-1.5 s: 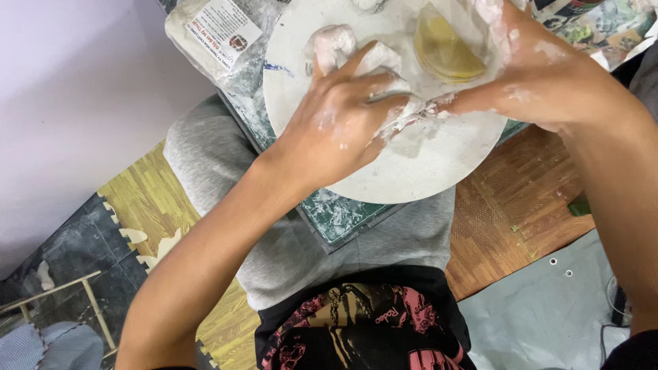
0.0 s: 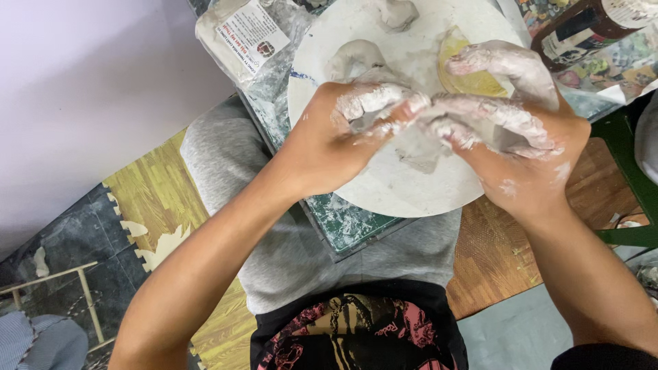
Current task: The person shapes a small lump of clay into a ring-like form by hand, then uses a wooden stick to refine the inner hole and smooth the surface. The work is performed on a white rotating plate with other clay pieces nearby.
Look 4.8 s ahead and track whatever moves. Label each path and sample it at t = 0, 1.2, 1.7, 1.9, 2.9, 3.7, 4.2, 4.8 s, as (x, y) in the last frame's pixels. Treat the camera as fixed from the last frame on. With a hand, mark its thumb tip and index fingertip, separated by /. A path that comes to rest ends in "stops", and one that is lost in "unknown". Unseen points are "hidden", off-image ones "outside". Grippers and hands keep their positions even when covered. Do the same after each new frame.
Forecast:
small grey clay ring: hidden hidden (356, 166) (356, 166) (356, 166) (340, 125) (350, 124) (347, 123)
left hand: (405, 118)/(386, 65) (399, 116)/(434, 81) (383, 127)/(406, 90) (405, 148)/(415, 114) (337, 75)/(348, 53) (341, 141)/(349, 102) (342, 169)/(340, 133) (340, 165)/(336, 130)
right hand: (439, 128)/(449, 95) (479, 96)/(488, 79) (452, 126)/(463, 93) (438, 143)/(443, 94) (398, 83)/(403, 67) (385, 140)/(379, 114) (386, 147)/(386, 126) (392, 181)/(385, 158)

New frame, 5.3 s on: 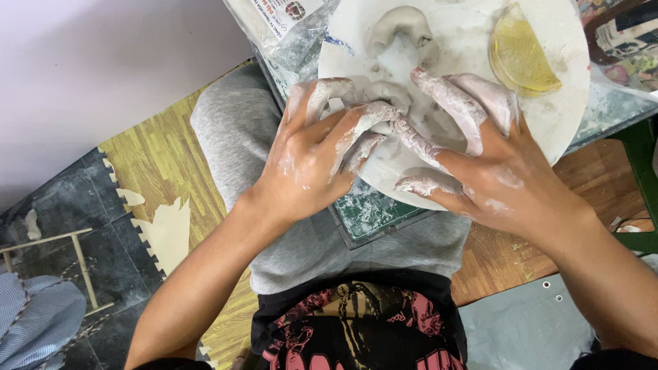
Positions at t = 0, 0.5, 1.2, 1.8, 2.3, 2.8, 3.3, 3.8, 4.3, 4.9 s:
small grey clay ring: (386, 100) (379, 88) (377, 76) (380, 83) (377, 88) (378, 93) (372, 93) (371, 96) (376, 91) (386, 87)
left hand: (356, 154)/(362, 108) (355, 155)/(367, 113) (369, 134)/(380, 90) (368, 130)/(352, 62) (366, 134)/(357, 74) (353, 125)/(350, 71) (344, 131)/(342, 70) (347, 124)/(342, 69) (346, 122)/(346, 69) (350, 141)/(358, 84)
right hand: (421, 195)/(405, 141) (417, 196)/(406, 128) (406, 149)/(411, 99) (400, 163)/(391, 111) (386, 163)/(385, 106) (387, 168)/(384, 118) (393, 168)/(392, 128) (390, 167)/(393, 128) (389, 174)/(398, 128) (412, 161)/(420, 116)

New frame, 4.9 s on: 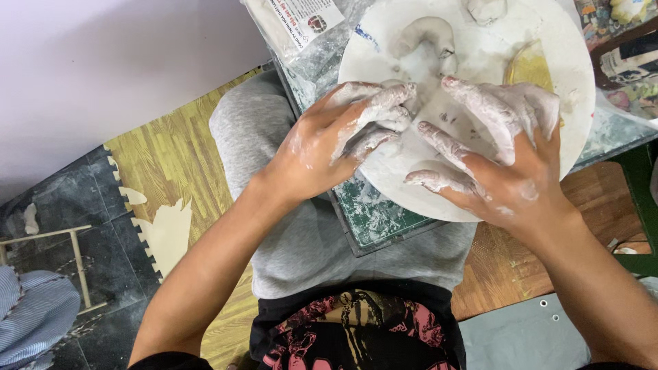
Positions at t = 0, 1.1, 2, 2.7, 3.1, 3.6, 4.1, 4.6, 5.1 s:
small grey clay ring: (401, 101) (398, 107) (419, 135) (448, 160) stops
left hand: (362, 150)/(375, 96) (332, 142)/(313, 75) (361, 136)/(349, 118) (386, 82)/(385, 60) (403, 86)/(393, 68) (383, 72)/(383, 46) (418, 81)/(445, 8) (454, 90)/(450, 53) (426, 107)/(443, 46)
right hand: (422, 173)/(433, 130) (448, 141)/(431, 92) (449, 180)/(434, 145) (452, 96)/(474, 65) (454, 87)/(471, 65) (465, 85)/(481, 62) (466, 86)/(470, 49) (476, 95)/(490, 65) (490, 101)/(509, 64)

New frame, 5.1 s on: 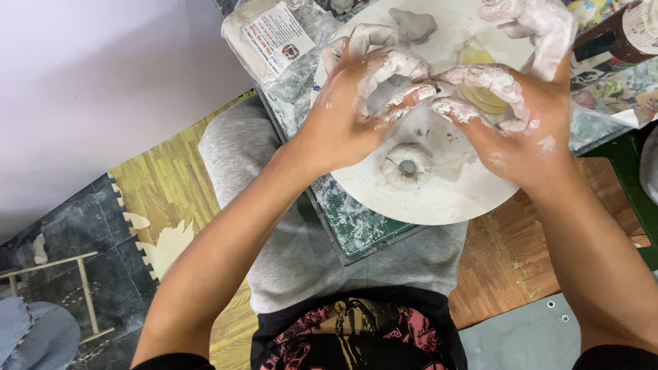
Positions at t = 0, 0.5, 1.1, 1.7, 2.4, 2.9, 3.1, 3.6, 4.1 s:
tiny pinch of clay: (436, 87) (448, 80) hidden hidden hidden hidden hidden hidden hidden
left hand: (395, 116)/(402, 61) (370, 94)/(375, 49) (385, 93)/(390, 77) (411, 111)/(436, 95) (402, 108)/(430, 86) (413, 119)/(433, 92) (407, 122)/(433, 97) (422, 135)/(436, 105) (418, 106)/(437, 86)
right hand: (444, 107)/(455, 74) (443, 89)/(443, 52) (420, 119)/(418, 69) (478, 109)/(465, 83) (467, 139)/(456, 115) (477, 131)/(469, 111) (476, 132)/(469, 106) (485, 131)/(477, 102) (493, 139)/(479, 111)

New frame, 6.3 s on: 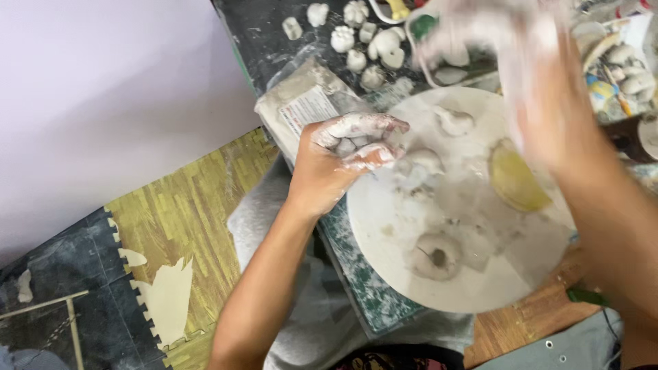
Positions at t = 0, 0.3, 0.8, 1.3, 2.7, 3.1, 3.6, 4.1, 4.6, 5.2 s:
tiny pinch of clay: hidden hidden hidden hidden (505, 227) (504, 227) (498, 222) (478, 244) (458, 243) (470, 247)
left hand: (388, 155)/(390, 125) (429, 196)/(433, 156) (437, 199)/(436, 166) (488, 211)/(486, 195) (476, 221)/(486, 199) (484, 231)/(488, 207) (483, 230)/(493, 202) (462, 255)/(468, 231) (417, 270)/(438, 215) (426, 278)/(445, 232)
right hand: (580, 98)/(442, 89) (588, 204)/(474, 152) (481, 211)/(475, 184) (488, 215)/(518, 203) (494, 231)/(531, 203) (501, 237)/(532, 208) (503, 221)/(517, 210) (491, 250)/(493, 226) (483, 251)/(483, 229) (496, 255)/(496, 235)

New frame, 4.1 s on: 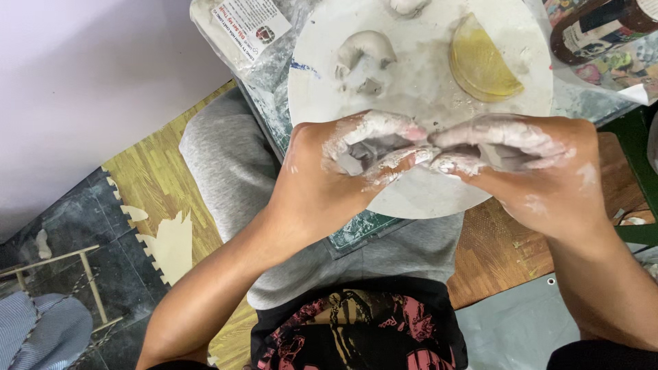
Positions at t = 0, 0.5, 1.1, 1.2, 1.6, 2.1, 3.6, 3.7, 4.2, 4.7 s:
small grey clay ring: (388, 165) (390, 163) (395, 172) (396, 172) (399, 169) (394, 172) (391, 172) (392, 171) (393, 189) (401, 195)
tiny pinch of clay: (430, 152) (418, 162) (432, 165) (430, 166) (425, 171) (415, 169) hidden hidden hidden hidden
left hand: (407, 163)/(412, 134) (372, 194)/(388, 126) (384, 202)/(398, 147) (384, 204)/(401, 150) (375, 181)/(395, 142) (383, 207)/(420, 135) (413, 183)/(409, 123) (412, 183)/(407, 121) (397, 212)/(413, 157) (401, 224)/(406, 175)
right hand: (450, 163)/(451, 131) (446, 168)/(445, 142) (460, 171)/(458, 146) (457, 172)/(456, 148) (449, 175)/(451, 155) (440, 181)/(434, 154) (428, 185)/(435, 161) (430, 183)/(431, 158) (444, 201)/(453, 172) (422, 215)/(433, 179)

